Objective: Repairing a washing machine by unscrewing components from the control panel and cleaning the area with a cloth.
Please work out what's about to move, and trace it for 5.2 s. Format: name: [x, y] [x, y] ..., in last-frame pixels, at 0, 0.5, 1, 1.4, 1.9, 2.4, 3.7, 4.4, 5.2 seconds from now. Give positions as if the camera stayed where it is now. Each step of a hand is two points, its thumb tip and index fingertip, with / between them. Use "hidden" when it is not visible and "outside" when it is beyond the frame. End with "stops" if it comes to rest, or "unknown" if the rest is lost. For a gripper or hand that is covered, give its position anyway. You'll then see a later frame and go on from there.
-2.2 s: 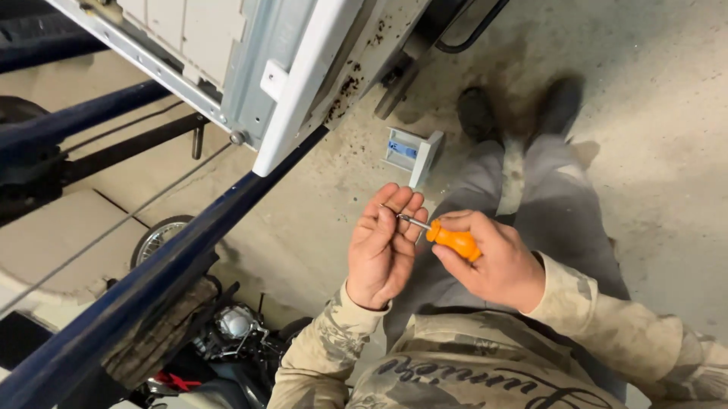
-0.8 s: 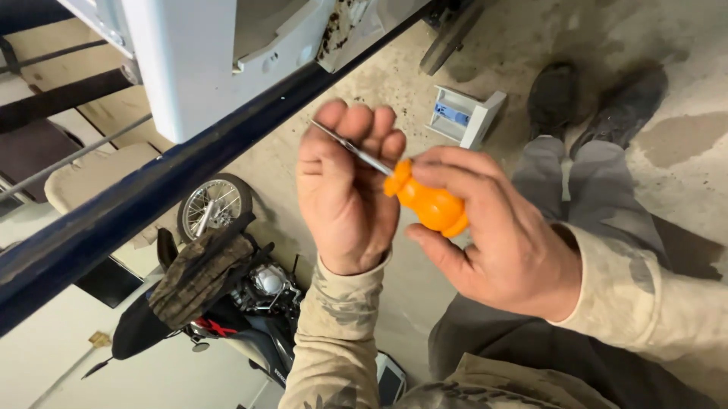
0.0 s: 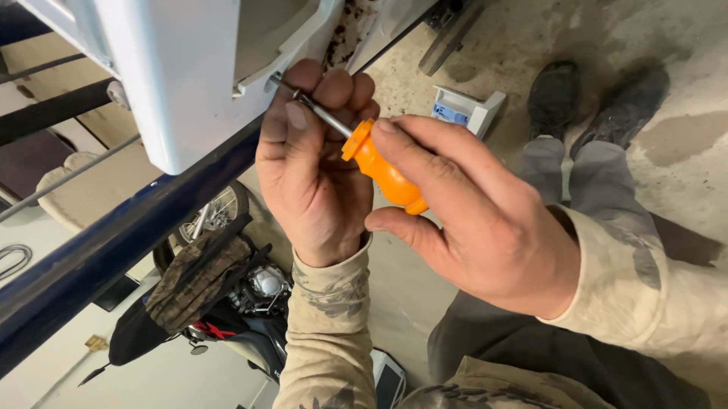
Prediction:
stubby orange screwdriver: [373, 157] [368, 143] [375, 132] [373, 118] [414, 76] [428, 72] [398, 85] [381, 70] [391, 85]
small metal screw: [287, 86] [284, 71] hidden hidden hidden hidden hidden hidden hidden
left hand: [298, 113]/[313, 80] [287, 95]/[314, 77] [318, 57]/[336, 25] [330, 39]/[342, 7] [354, 13]/outside [354, 9]/outside [335, 9]/outside [322, 17]/outside [329, 23]/outside
right hand: [374, 227]/[385, 128] [404, 170]/[392, 111] [402, 136]/[378, 134] [391, 96]/[377, 134] [426, 70]/[410, 77] [457, 39]/[429, 61] [405, 68]/[392, 85] [397, 59]/[377, 72] [412, 48]/[391, 78]

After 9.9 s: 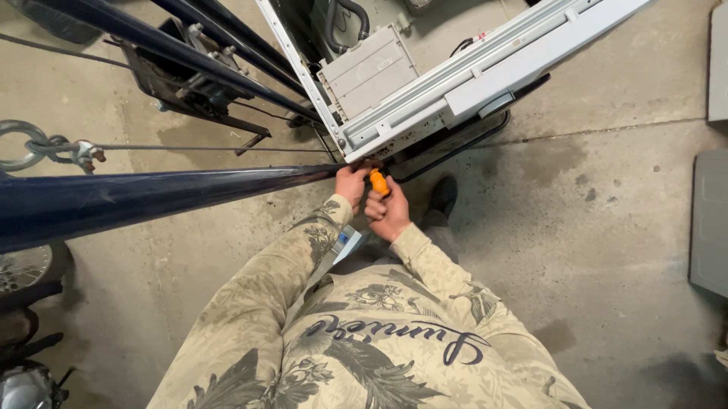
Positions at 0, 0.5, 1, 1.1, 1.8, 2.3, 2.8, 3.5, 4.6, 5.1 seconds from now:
stubby orange screwdriver: [378, 182] [378, 177] [378, 176] [379, 179] [380, 174] [374, 175] [374, 179] [473, 291] [454, 303] [464, 296]
left hand: [368, 162]/[374, 159] [368, 160]/[374, 157] [367, 158]/[374, 155] [367, 157]/[375, 156] [366, 156]/[371, 155] [350, 155]/[359, 152] [349, 157]/[358, 152] [374, 303]/[368, 298] [391, 252]/[387, 256] [477, 295]/[476, 295]
right hand: [386, 177]/[376, 183] [377, 177]/[378, 174] [379, 176]/[380, 172] [380, 175]/[384, 169] [380, 170]/[378, 171] [377, 170]/[373, 184] [379, 168]/[373, 179] [464, 297]/[474, 283] [450, 306]/[457, 302] [534, 314]/[540, 303]

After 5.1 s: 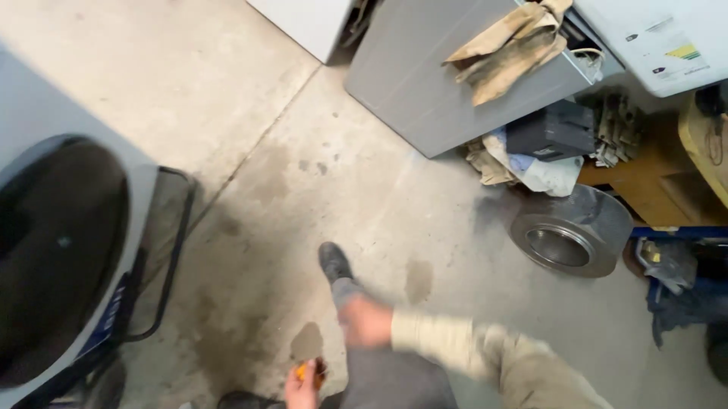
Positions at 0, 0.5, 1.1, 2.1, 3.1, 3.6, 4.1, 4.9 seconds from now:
stubby orange screwdriver: [303, 373] [268, 343] [201, 285] [10, 400] outside outside outside outside
dirty beige cloth: [510, 50] [510, 42] [213, 247] outside outside outside outside outside
right hand: [350, 327]/[347, 309] [528, 32]/[531, 28] [325, 233]/[311, 230] outside outside outside outside outside

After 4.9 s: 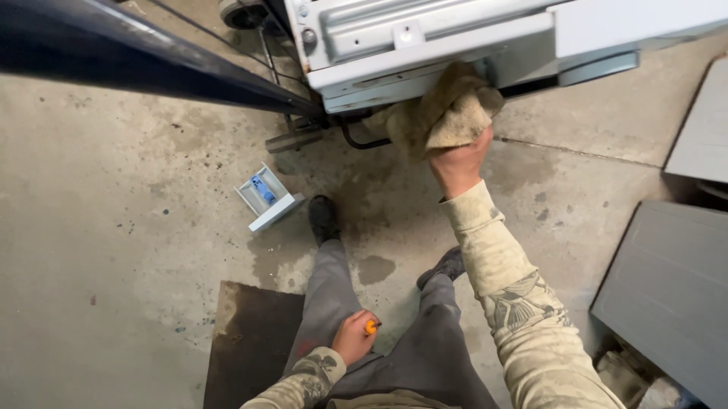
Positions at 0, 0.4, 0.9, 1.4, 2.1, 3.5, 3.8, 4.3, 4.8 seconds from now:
stubby orange screwdriver: [371, 327] [369, 323] [370, 324] [370, 321] [367, 322] [387, 327] [348, 271] [255, 217] [282, 225]
dirty beige cloth: [447, 111] [399, 116] [440, 113] [438, 117] [365, 124] [463, 260] [525, 259] [492, 221] [463, 205]
left hand: [375, 328]/[376, 323] [373, 326]/[372, 321] [374, 322]/[374, 317] [374, 321]/[371, 317] [373, 321]/[372, 316] [396, 331]/[391, 321] [355, 267]/[349, 269] [261, 212]/[252, 221] [282, 214]/[285, 204]
right hand: [427, 122]/[457, 92] [394, 139]/[398, 131] [440, 130]/[444, 110] [441, 134]/[436, 122] [381, 131]/[379, 120] [476, 266]/[472, 260] [491, 266]/[492, 265] [513, 241]/[523, 241] [461, 225]/[468, 220]

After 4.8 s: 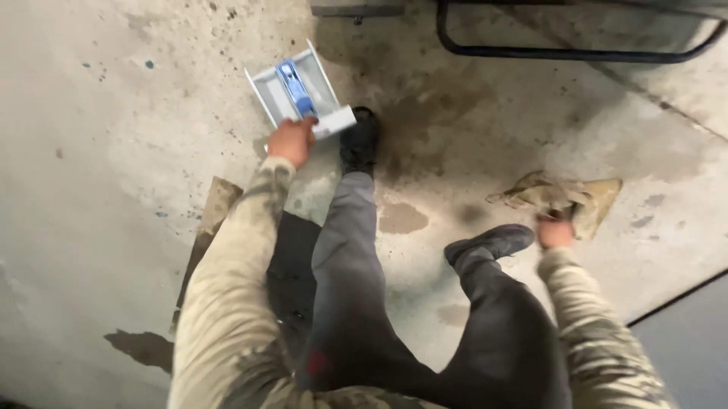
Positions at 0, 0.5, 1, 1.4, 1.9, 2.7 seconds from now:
stubby orange screwdriver: [305, 165] [411, 271] hidden hidden hidden hidden
dirty beige cloth: [563, 199] [598, 223] stops
white detergent drawer with blue insert: [299, 95] [608, 309] hidden hidden hidden hidden
left hand: [306, 137]/[314, 124] outside unknown
right hand: [537, 218]/[546, 213] [693, 343]/[616, 247] outside outside outside [571, 325]/[573, 308]

